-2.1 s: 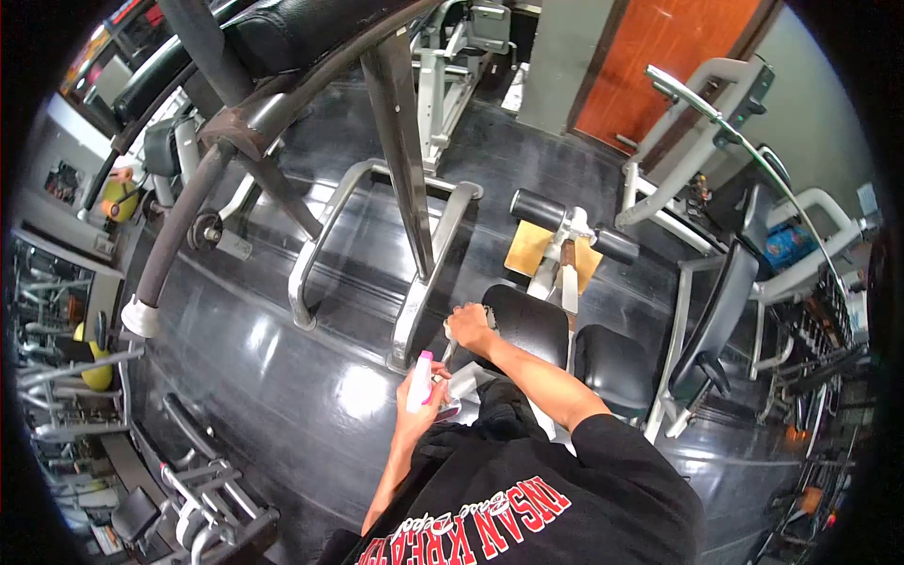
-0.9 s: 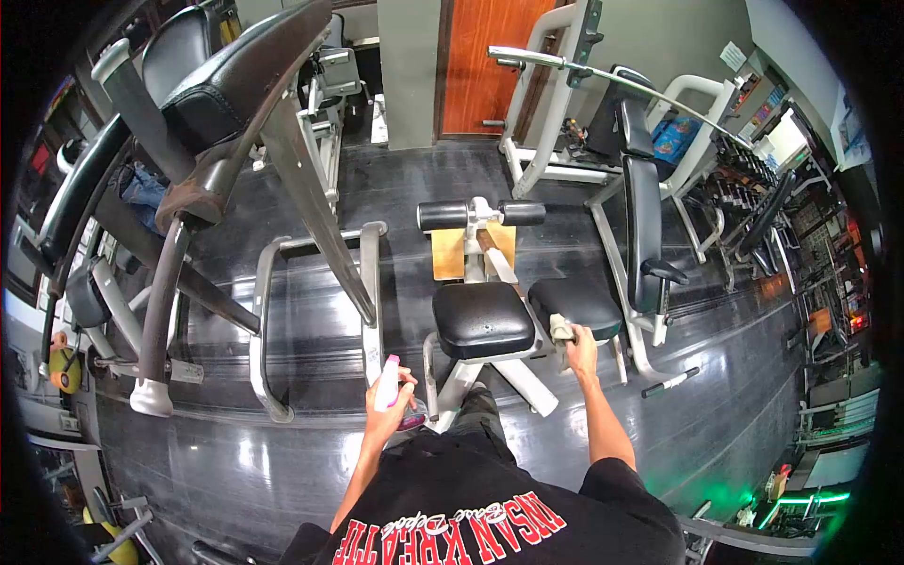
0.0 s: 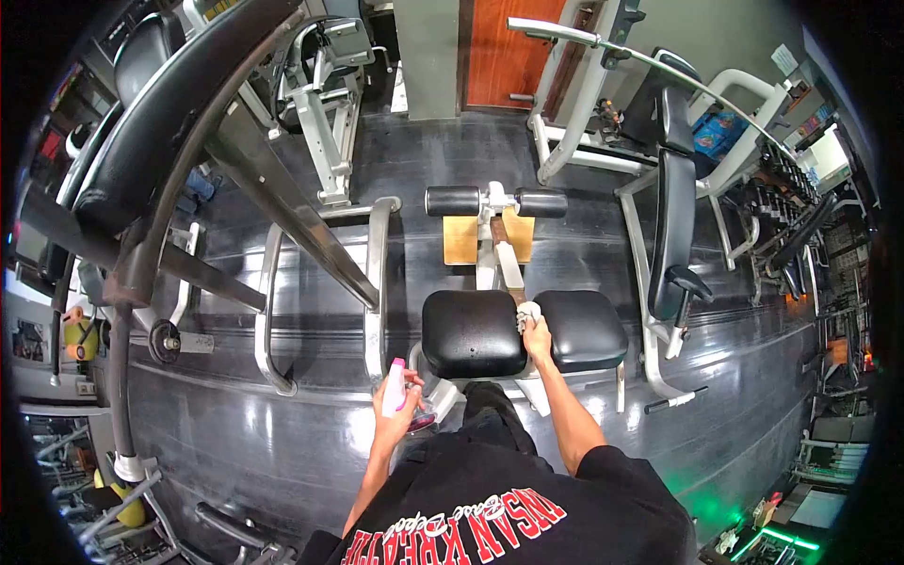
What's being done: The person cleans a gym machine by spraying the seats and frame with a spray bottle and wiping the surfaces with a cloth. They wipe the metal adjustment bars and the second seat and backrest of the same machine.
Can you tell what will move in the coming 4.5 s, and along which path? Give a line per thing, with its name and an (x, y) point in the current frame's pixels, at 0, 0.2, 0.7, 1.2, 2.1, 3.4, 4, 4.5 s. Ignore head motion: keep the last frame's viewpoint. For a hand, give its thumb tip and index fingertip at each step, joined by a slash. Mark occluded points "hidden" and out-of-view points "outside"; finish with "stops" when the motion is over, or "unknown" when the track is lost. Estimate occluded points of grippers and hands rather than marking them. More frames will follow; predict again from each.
clear spray bottle with pink and white trigger: (401, 395) (412, 390) (422, 404) (385, 434) (344, 466) stops
gray-beige cleaning cloth: (528, 314) (522, 294) (518, 291) (536, 342) (419, 399) (401, 395) (427, 370) (411, 389)
left hand: (418, 384)/(414, 369) (425, 377)/(420, 365) (430, 387)/(422, 376) (393, 414)/(385, 401) (348, 451)/(345, 441) stops
right hand: (529, 313)/(534, 315) (521, 292)/(526, 295) (516, 285)/(522, 288) (528, 323)/(535, 325) (423, 403)/(425, 393) (412, 408)/(399, 395) (430, 366)/(430, 360) (417, 401)/(410, 387)

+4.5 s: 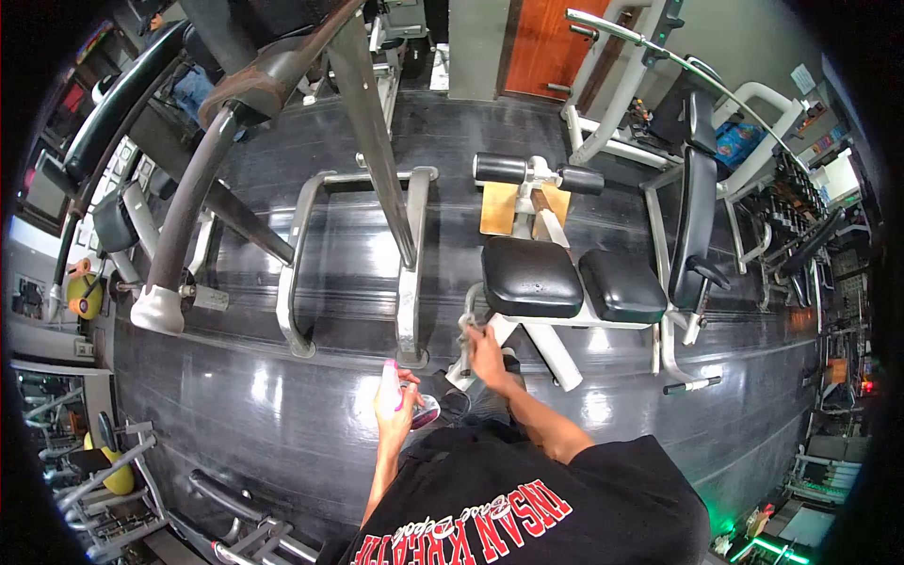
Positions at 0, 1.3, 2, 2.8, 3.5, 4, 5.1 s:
clear spray bottle with pink and white trigger: (401, 395) (404, 388) (442, 361) (513, 267) (519, 268) (516, 270) (515, 281)
gray-beige cleaning cloth: (468, 328) (481, 370) (550, 336) (550, 224) (537, 234) (516, 234) (528, 233)
left hand: (412, 381)/(407, 367) (418, 371)/(411, 356) (459, 349)/(456, 336) (524, 254)/(515, 246) (523, 255)/(518, 250) (521, 256)/(514, 252) (520, 274)/(521, 265)
right hand: (473, 342)/(467, 325) (484, 382)/(474, 370) (572, 319)/(543, 313) (564, 234)/(554, 215) (544, 237)/(541, 229) (531, 240)/(527, 236) (535, 240)/(531, 233)

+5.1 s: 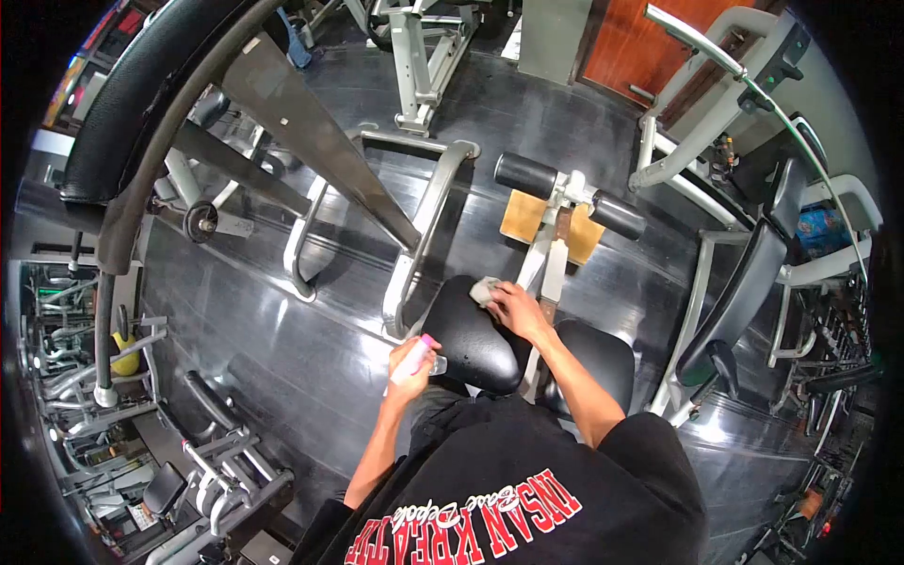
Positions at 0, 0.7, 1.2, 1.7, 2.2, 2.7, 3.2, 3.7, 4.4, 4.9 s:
clear spray bottle with pink and white trigger: (418, 362) (419, 371) (426, 370) (420, 371) (424, 380) (427, 381) (425, 379) (429, 377) (416, 360) (420, 361)
gray-beige cleaning cloth: (486, 292) (515, 311) (448, 294) (465, 298) (477, 307) (427, 304) (507, 327) (429, 310) (513, 338) (437, 306)
right hand: (490, 303)/(491, 293) (522, 324)/(523, 313) (458, 305)/(459, 297) (472, 310)/(472, 299) (489, 322)/(490, 311) (438, 314)/(436, 304) (518, 344)/(518, 335) (438, 322)/(437, 313) (525, 353)/(526, 345) (449, 315)/(448, 307)

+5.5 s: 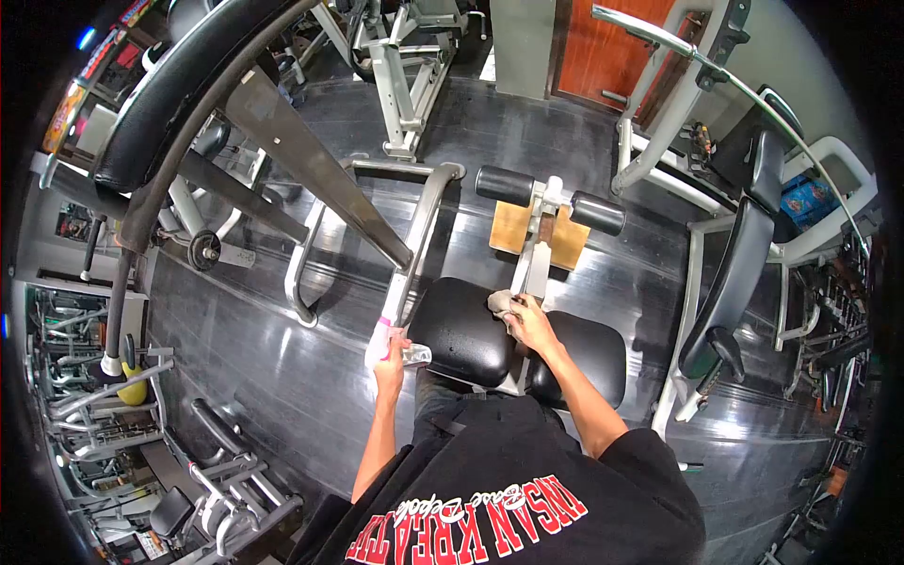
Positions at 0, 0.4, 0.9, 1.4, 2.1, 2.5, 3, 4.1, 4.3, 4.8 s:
clear spray bottle with pink and white trigger: (391, 347) (384, 364) (350, 388) (342, 389) (372, 383) (376, 374) (385, 375) (404, 356) (398, 364) (397, 367)
gray-beige cleaning cloth: (501, 304) (447, 295) (429, 299) (435, 300) (447, 298) (452, 347) (464, 364) (497, 292) (436, 312) (428, 295)
left hand: (397, 330)/(400, 327) (379, 345)/(385, 342) (345, 371)/(347, 362) (337, 374)/(338, 366) (368, 367)/(372, 359) (371, 358)/(376, 349) (380, 361)/(386, 352) (411, 342)/(414, 333) (399, 347)/(405, 339) (402, 350)/(405, 341)
right hand: (508, 313)/(510, 307) (453, 301)/(455, 297) (446, 308)/(438, 307) (451, 309)/(447, 303) (462, 307)/(458, 305) (475, 361)/(463, 354) (484, 374)/(473, 367) (502, 294)/(500, 291) (448, 325)/(443, 324) (435, 306)/(438, 304)

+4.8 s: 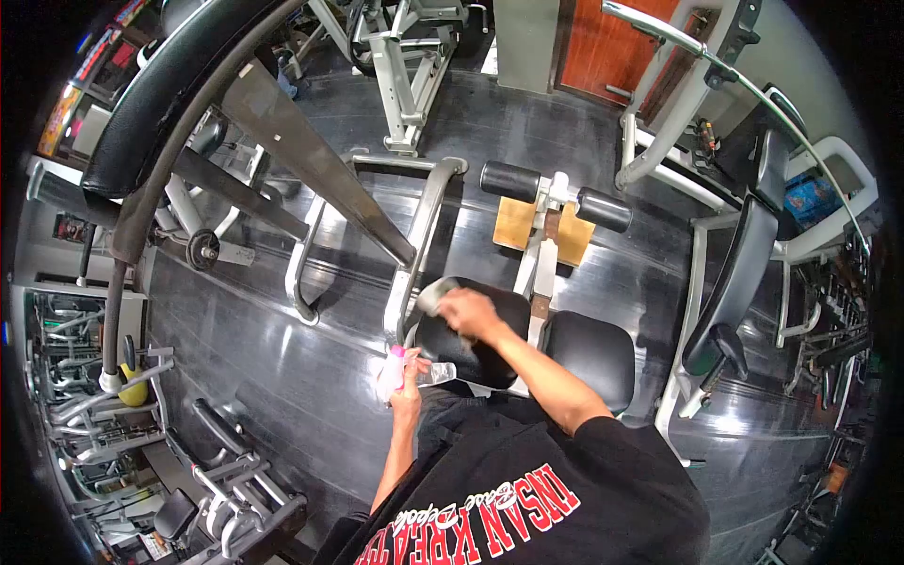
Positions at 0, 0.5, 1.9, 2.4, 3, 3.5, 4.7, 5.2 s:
clear spray bottle with pink and white trigger: (408, 373) (417, 363) (446, 344) (440, 349) (433, 354) (428, 359) (381, 395) (398, 384)
gray-beige cleaning cloth: (436, 297) (451, 281) (494, 309) (494, 316) (484, 311) (485, 314) (391, 349) (458, 280)
left hand: (413, 356)/(416, 346) (429, 345)/(431, 336) (463, 330)/(453, 316) (454, 333)/(447, 321) (446, 341)/(446, 331) (443, 346)/(442, 336) (378, 375)/(384, 371) (404, 365)/(405, 361)
right hand: (444, 307)/(447, 306) (454, 287)/(454, 285) (492, 327)/(507, 304) (499, 326)/(501, 307) (472, 333)/(485, 306) (490, 326)/(490, 298) (397, 355)/(384, 344) (455, 285)/(452, 267)

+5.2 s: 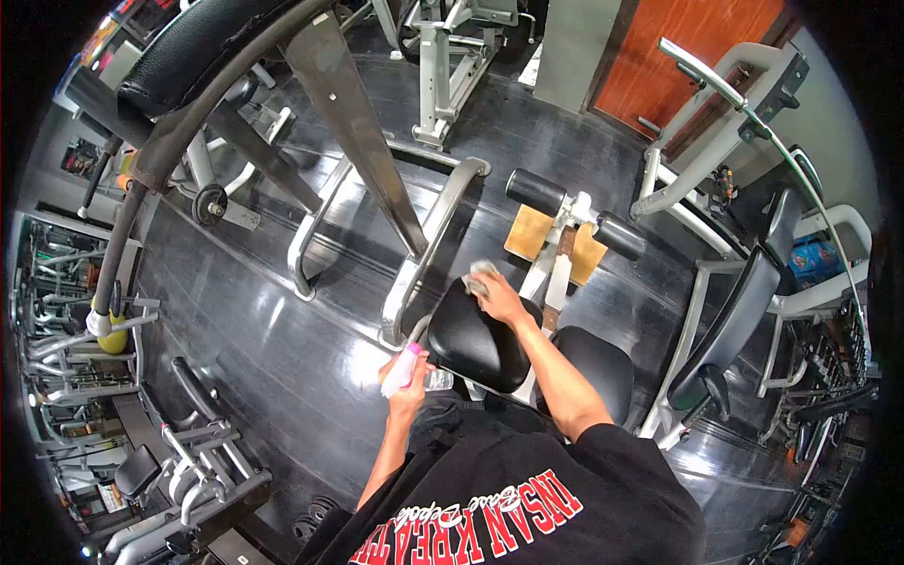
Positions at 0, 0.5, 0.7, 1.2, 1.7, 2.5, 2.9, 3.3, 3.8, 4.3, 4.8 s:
clear spray bottle with pink and white trigger: (412, 373) (455, 325) (466, 320) (459, 327) (353, 432) (362, 427) (369, 400) (388, 394) (404, 390) (402, 383) (389, 382)
gray-beige cleaning cloth: (480, 278) (546, 319) (547, 320) (541, 361) (502, 382) (459, 349) (434, 305) (441, 284) (438, 289) (449, 293) (467, 289)
left hand: (422, 354)/(423, 350) (470, 314)/(467, 309) (484, 317)/(480, 304) (474, 323)/(475, 312) (365, 424)/(365, 417) (374, 420)/(375, 411) (377, 388)/(375, 380) (396, 379)/(392, 370) (415, 373)/(412, 367) (412, 369)/(407, 360) (404, 371)/(402, 363)
right hand: (476, 283)/(477, 264) (542, 315)/(551, 305) (542, 311)/(543, 305) (537, 354)/(538, 344) (489, 377)/(509, 376) (454, 365)/(455, 347) (428, 322)/(427, 314) (438, 287)/(439, 283) (444, 290)/(443, 288) (447, 304)/(448, 287) (467, 297)/(466, 281)

